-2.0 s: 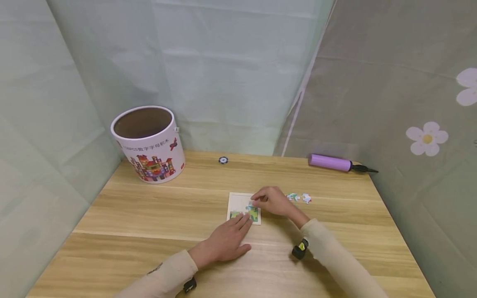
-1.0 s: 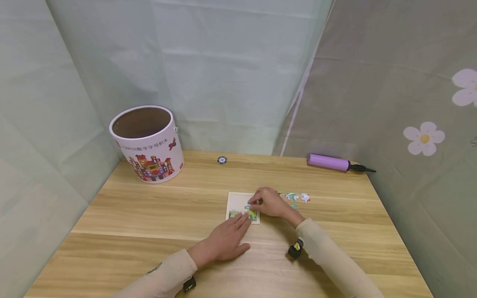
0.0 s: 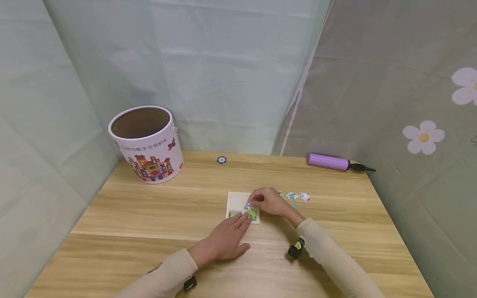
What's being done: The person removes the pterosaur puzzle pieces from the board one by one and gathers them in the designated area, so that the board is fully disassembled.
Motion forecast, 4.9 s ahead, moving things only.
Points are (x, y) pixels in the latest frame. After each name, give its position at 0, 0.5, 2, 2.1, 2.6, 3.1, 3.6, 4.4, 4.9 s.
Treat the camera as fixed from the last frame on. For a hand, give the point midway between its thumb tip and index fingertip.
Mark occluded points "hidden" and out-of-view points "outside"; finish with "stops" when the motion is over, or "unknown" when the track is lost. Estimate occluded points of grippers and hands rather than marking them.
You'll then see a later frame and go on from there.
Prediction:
light blue and green puzzle piece: (250, 208) (253, 205) (307, 210) stops
right hand: (241, 204) (245, 200) (299, 206) (299, 206) (298, 205) (275, 199) (245, 200) (225, 210) (225, 212)

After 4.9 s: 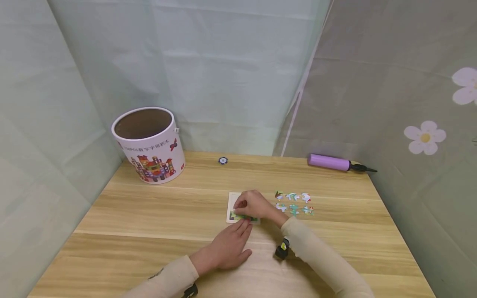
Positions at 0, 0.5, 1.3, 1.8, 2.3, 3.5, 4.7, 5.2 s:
green puzzle corner piece with dark patch: (235, 215) (234, 214) (256, 204) (276, 208) (281, 218) (281, 222) stops
right hand: (226, 212) (226, 211) (249, 198) (268, 202) (273, 213) (259, 211) (232, 215) (232, 215)

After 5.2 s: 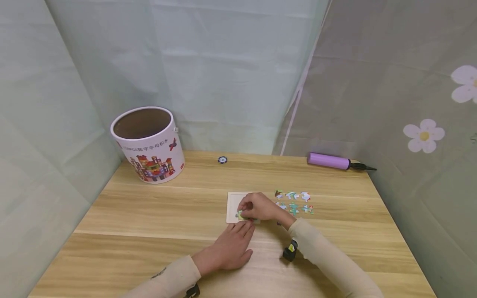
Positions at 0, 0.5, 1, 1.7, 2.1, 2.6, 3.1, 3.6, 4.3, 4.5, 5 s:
green puzzle edge piece: (243, 215) (245, 213) (268, 208) (295, 219) (295, 222) stops
right hand: (232, 214) (235, 208) (258, 204) (285, 215) (286, 220) (285, 218) (263, 210) (246, 209) (243, 212) stops

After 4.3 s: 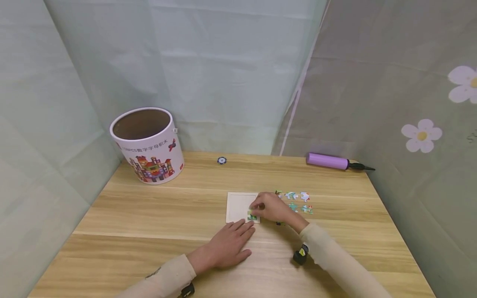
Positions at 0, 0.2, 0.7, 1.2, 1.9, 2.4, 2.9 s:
green and yellow puzzle corner piece: (253, 215) (253, 215) (252, 215) (257, 213) (288, 216) (309, 221) (312, 225)
right hand: (242, 212) (243, 213) (243, 212) (249, 208) (280, 210) (302, 215) (304, 219)

